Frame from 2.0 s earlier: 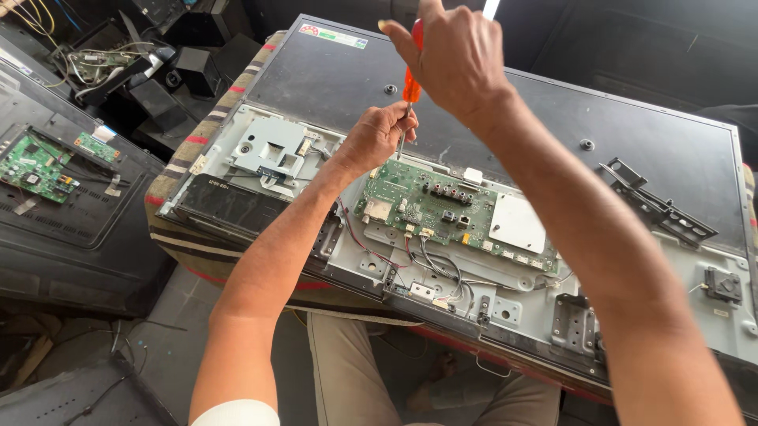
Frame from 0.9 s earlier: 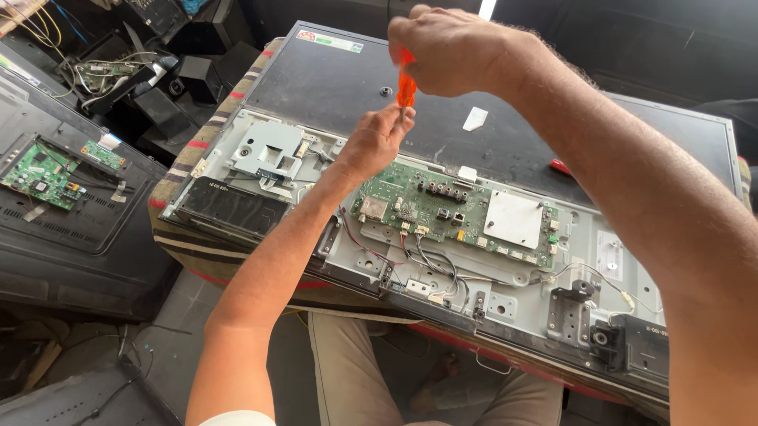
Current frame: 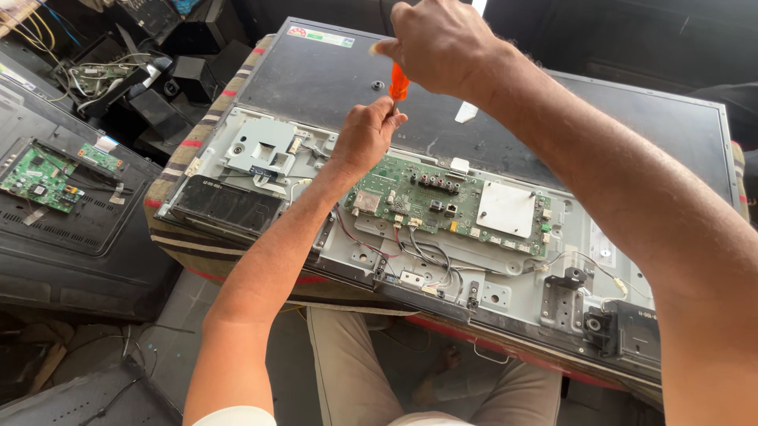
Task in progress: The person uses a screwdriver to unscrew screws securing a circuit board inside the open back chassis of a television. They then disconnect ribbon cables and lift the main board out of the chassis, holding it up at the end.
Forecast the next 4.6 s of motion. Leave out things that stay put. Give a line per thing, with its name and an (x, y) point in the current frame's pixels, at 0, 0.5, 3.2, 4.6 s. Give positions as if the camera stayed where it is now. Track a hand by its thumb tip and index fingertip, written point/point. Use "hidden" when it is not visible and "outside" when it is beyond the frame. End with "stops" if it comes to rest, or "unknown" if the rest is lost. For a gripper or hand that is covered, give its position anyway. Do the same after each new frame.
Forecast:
orange-handled screwdriver: (398, 86) (393, 88) (561, 92) (537, 113)
left hand: (405, 112)/(395, 115) (400, 117)/(395, 114) (499, 148)/(504, 154) (516, 159)/(508, 165)
right hand: (387, 59)/(414, 46) (384, 70)/(388, 44) (592, 46)/(599, 57) (554, 72)/(570, 73)

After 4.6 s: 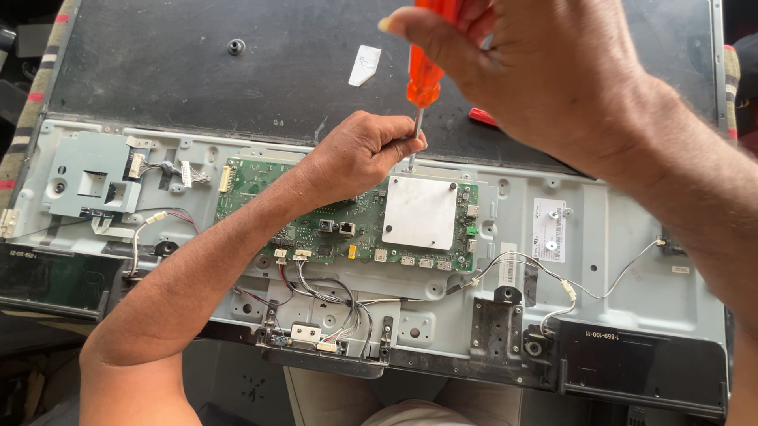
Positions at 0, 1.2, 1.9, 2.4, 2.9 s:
orange-handled screwdriver: (423, 88) (433, 111) (428, 99) (435, 87) (439, 99)
left hand: (417, 147)/(413, 153) (433, 138)/(428, 140) (440, 133)/(413, 147) (435, 135)/(410, 150) (440, 134)/(431, 140)
right hand: (413, 34)/(445, 27) (435, 70)/(425, 50) (426, 60)/(466, 41) unknown

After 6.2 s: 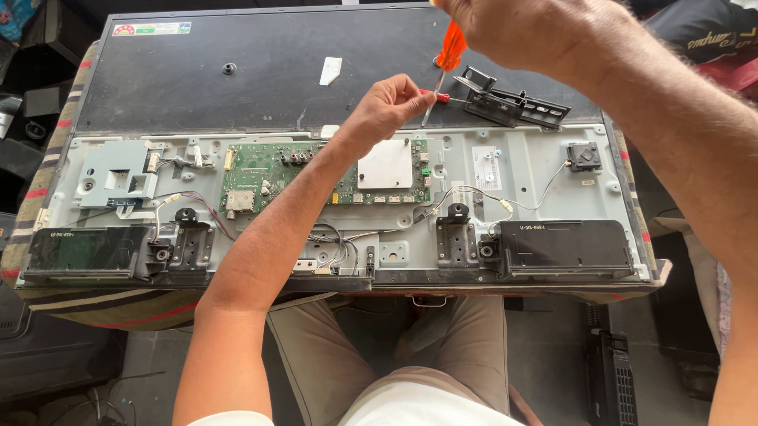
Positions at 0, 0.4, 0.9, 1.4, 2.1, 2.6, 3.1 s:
orange-handled screwdriver: (448, 59) (441, 67) (435, 65) (437, 65) (430, 70) stops
left hand: (430, 96)/(416, 108) (436, 109)/(436, 115) (433, 109)/(432, 105) (439, 91)/(432, 101) (435, 95)/(426, 105) (441, 94)/(432, 104) (445, 96)/(426, 107)

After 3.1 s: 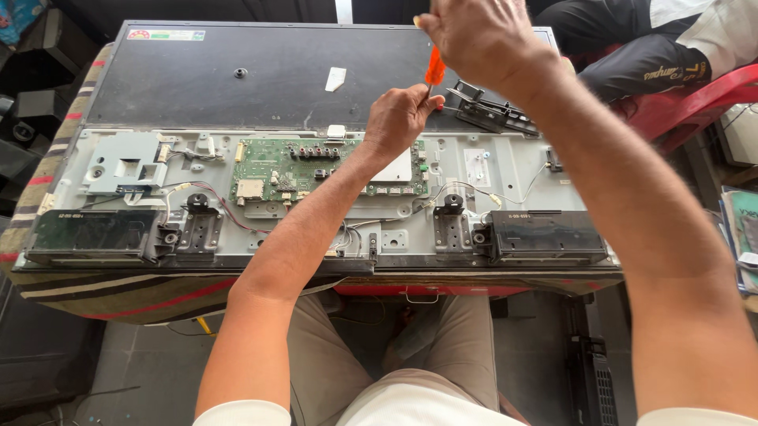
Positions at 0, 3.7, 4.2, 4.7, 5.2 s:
orange-handled screwdriver: (434, 75) hidden (574, 58) (496, 177) (486, 173)
left hand: (443, 98)/(425, 109) (480, 145)/(475, 142) (461, 148)/(465, 148) (251, 133)/(249, 133) (235, 153)/(228, 163)

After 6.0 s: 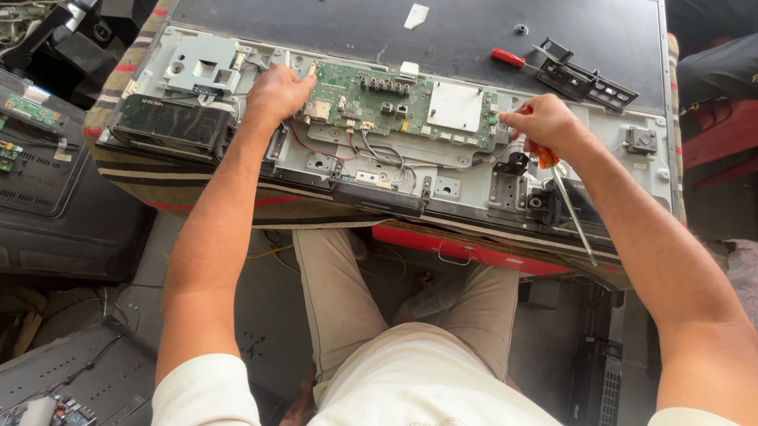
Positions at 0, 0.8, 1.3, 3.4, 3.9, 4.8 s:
orange-handled screwdriver: (548, 157) (558, 146) (577, 162) (604, 123) (558, 116) (345, 102)
green main circuit board on metal plate: (400, 105) (410, 87) (418, 113) hidden hidden hidden
left hand: (315, 79)/(300, 94) (308, 60)/(304, 63) (312, 96)/(322, 90) unknown
right hand: (500, 117)/(513, 128) (520, 96)/(530, 102) (534, 118)/(546, 130) (561, 56)/(570, 61) (513, 48)/(526, 54) (332, 28)/(335, 68)

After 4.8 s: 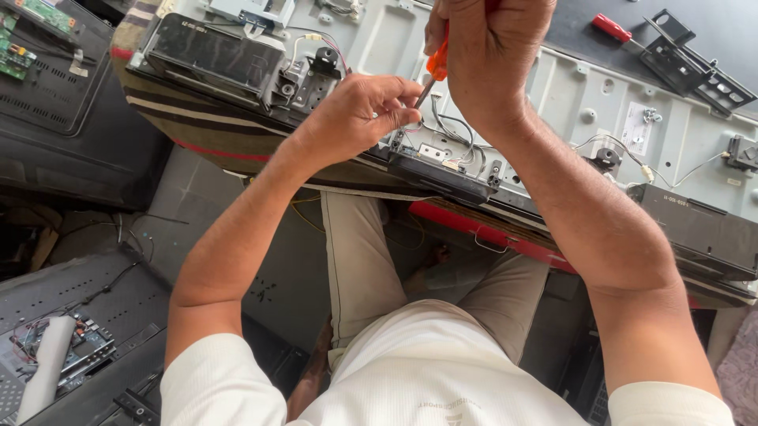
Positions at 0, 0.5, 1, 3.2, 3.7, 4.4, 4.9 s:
orange-handled screwdriver: (438, 65) (434, 63) (429, 65) (422, 53) (415, 56) (425, 41) (403, 49)
left hand: (421, 116)/(424, 94) (414, 118)/(415, 109) (414, 115)/(413, 109) (429, 96)/(413, 95) (425, 98)/(412, 98) (424, 105)/(406, 103) (411, 112)/(407, 102)
right hand: outside/(443, 22) outside/(432, 24) outside/(427, 25) unknown

